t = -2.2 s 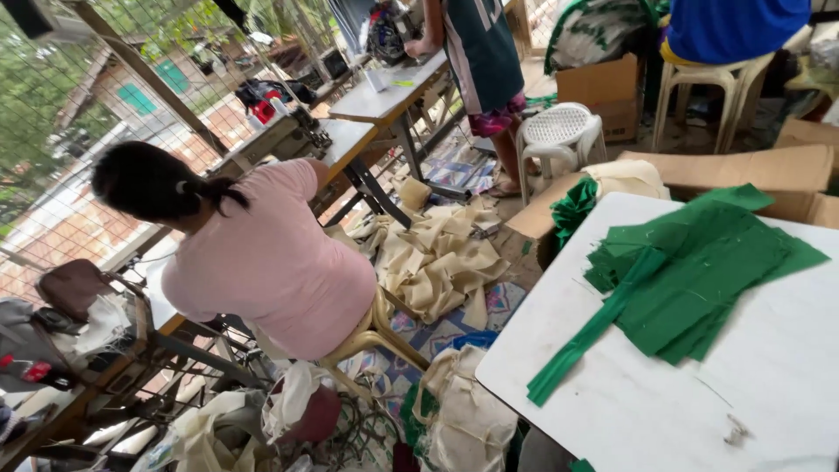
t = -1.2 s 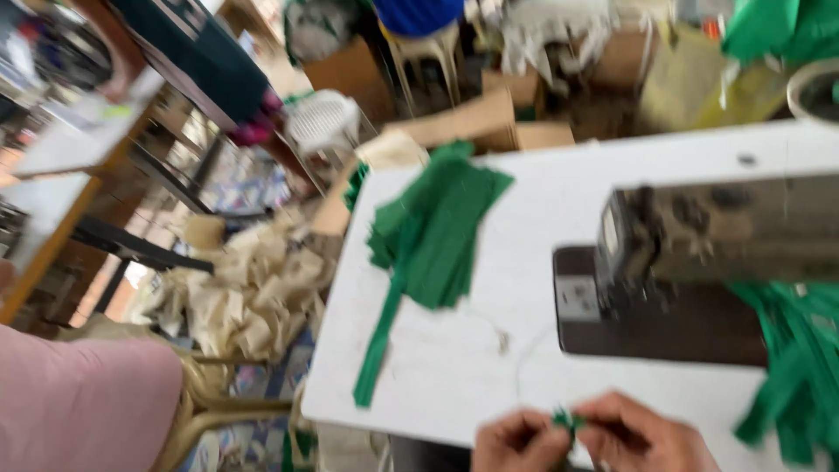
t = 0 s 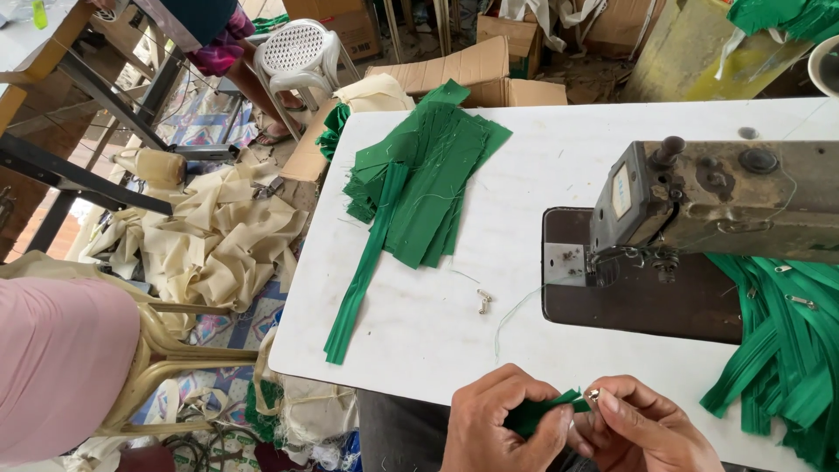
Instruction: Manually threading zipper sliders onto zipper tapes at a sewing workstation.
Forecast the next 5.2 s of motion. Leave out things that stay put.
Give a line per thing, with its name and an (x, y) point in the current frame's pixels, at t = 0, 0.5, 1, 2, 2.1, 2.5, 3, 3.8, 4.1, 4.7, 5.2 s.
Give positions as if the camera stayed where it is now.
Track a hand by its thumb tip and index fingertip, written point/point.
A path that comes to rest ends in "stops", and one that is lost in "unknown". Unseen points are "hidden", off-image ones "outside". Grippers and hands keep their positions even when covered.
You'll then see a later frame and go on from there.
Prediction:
small metal zipper slider: (591, 395) (589, 392) (585, 394) (583, 398) (584, 395) (570, 393) (571, 393) (595, 407) (595, 420) (592, 424) hidden
left hand: (563, 405)/(558, 403) (564, 405)/(560, 401) (565, 402)/(562, 408) (560, 410)/(555, 414) (562, 406)/(556, 410) (556, 398)/(556, 395) (562, 391)/(558, 393) (571, 405)/(567, 390) (573, 423)/(567, 387) (572, 430)/(564, 392) (574, 431)/(566, 392)
right hand: (607, 396)/(594, 395) (599, 395)/(599, 400) (599, 400)/(592, 400) (601, 396)/(592, 401) (599, 394)/(591, 400) (584, 393)/(577, 392) (580, 402)/(575, 397) (602, 407)/(606, 419) (608, 423)/(602, 429) (603, 427)/(606, 441) (602, 428)/(604, 443)

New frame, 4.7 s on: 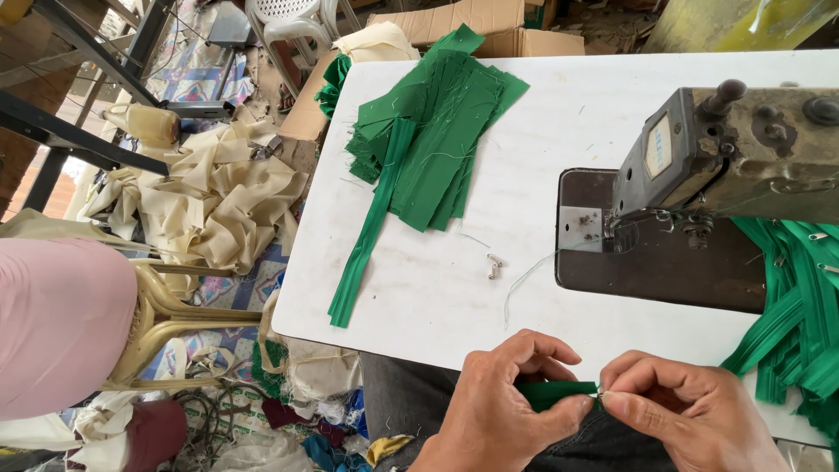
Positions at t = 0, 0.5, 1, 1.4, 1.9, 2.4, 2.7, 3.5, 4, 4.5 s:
green zipper tape: (553, 392) (555, 393) (556, 396) (551, 391) (556, 375) (562, 369) (564, 368) (590, 390) (584, 394) (594, 398)
small metal zipper slider: (600, 392) hidden hidden hidden (602, 376) (586, 370) (586, 370) (594, 381) (581, 377) (596, 380)
left hand: (586, 401)/(578, 361) (588, 402)/(580, 362) (590, 410)/(581, 361) (587, 404)/(574, 354) (584, 371)/(550, 345) (573, 371)/(555, 346) (575, 372)/(561, 349) (603, 385)/(598, 370) (591, 379)/(588, 369) (586, 379)/(583, 367)
right hand: (612, 396)/(614, 409) (611, 396)/(613, 411) (607, 400)/(618, 419) (603, 401)/(607, 412) (599, 380)/(611, 378) (602, 377)/(594, 365) (599, 388)/(589, 365) (606, 383)/(605, 387) (596, 383)/(583, 374) (610, 381)/(596, 387)

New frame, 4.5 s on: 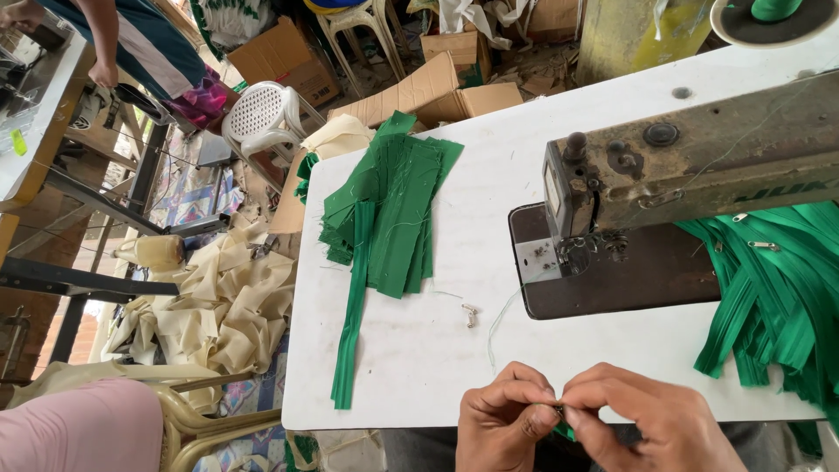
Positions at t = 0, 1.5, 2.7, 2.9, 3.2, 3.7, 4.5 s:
green zipper tape: (564, 427) (557, 428) (551, 416) (558, 419) (555, 424) stops
small metal zipper slider: (560, 409) hidden (573, 383) (563, 393) (570, 399) (565, 400) (552, 398)
left hand: (554, 410)/(550, 399) (547, 397)/(552, 394) (532, 381)/(510, 372) (543, 396)/(518, 376) (537, 401)/(515, 377) (536, 402)/(511, 377) (541, 393)/(502, 387)
right hand: (570, 408)/(563, 416) (564, 388)/(562, 397) (583, 375)/(577, 389) (574, 383)/(576, 402) (576, 388)/(579, 403) (572, 391)/(574, 404) (561, 390)/(567, 409)

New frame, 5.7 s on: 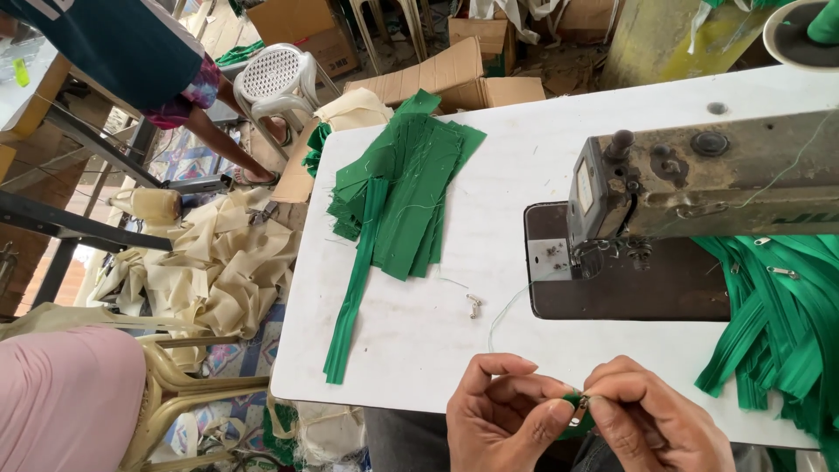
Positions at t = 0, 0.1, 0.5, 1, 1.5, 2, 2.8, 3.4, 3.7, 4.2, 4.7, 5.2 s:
green zipper tape: (574, 412) (574, 411) (571, 409) (575, 420) (577, 430) (578, 419) (577, 425) (592, 406) (577, 406) (581, 406) (563, 420) (561, 421)
left hand: (567, 398)/(532, 371) (568, 400)/(532, 372) (566, 394)/(524, 389) (562, 402)/(523, 397) (568, 415)/(532, 409) (580, 412)/(539, 381) (569, 413)/(526, 394) (591, 401)/(573, 364) (604, 423)/(569, 357) (575, 399)/(584, 390) (584, 410)/(583, 418) (588, 410)/(584, 414)
right hand: (593, 397)/(591, 413) (594, 398)/(592, 411) (586, 395)/(588, 409) (584, 411)/(585, 419) (593, 420)/(589, 421) (595, 409)/(597, 416) (583, 423)/(595, 430) (605, 402)/(611, 398) (608, 401)/(613, 403) (605, 408)/(608, 407) (603, 426)/(601, 396) (598, 421)/(596, 408)

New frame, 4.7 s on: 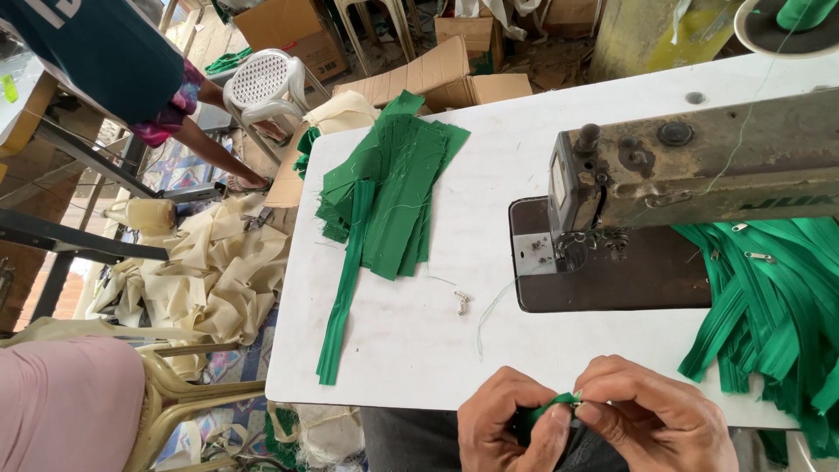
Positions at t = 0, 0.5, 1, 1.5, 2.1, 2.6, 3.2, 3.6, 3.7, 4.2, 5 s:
green zipper tape: (544, 410) (541, 412) (537, 411) (541, 413) (527, 407) (536, 414) (519, 409) (524, 411) (529, 410) (545, 416) (518, 396)
left hand: (561, 400)/(561, 407) (564, 399)/(562, 403) (562, 404)/(558, 406) (559, 401)/(551, 410) (542, 397)/(539, 406) (550, 409)/(546, 416) (528, 399)/(532, 407) (537, 402)/(534, 408) (538, 402)/(534, 407) (550, 419)/(547, 418) (527, 381)/(527, 407)
right hand: (585, 415)/(583, 385) (578, 410)/(575, 397) (577, 413)/(573, 392) (570, 410)/(570, 404) (575, 417)/(568, 380) (574, 387)/(587, 415) (573, 419)/(576, 398) (562, 430)/(575, 404) (559, 417)/(586, 418) (587, 432)/(625, 445) (554, 397)/(558, 408)

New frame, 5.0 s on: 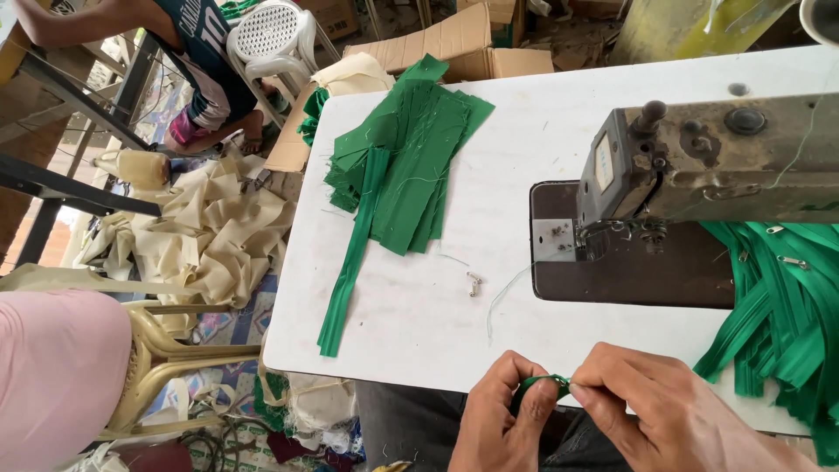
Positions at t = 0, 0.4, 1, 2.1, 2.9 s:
green zipper tape: (540, 384) (543, 381) (540, 398) (524, 400) (531, 409)
left hand: (553, 369)/(549, 396) (558, 375)/(548, 396) (566, 398)/(556, 398) (551, 402)/(525, 369) (560, 417)/(523, 387)
right hand: (581, 388)/(581, 399) (585, 385)/(584, 386) (575, 385)/(588, 402) (564, 398)/(577, 405) (563, 402)/(597, 425)

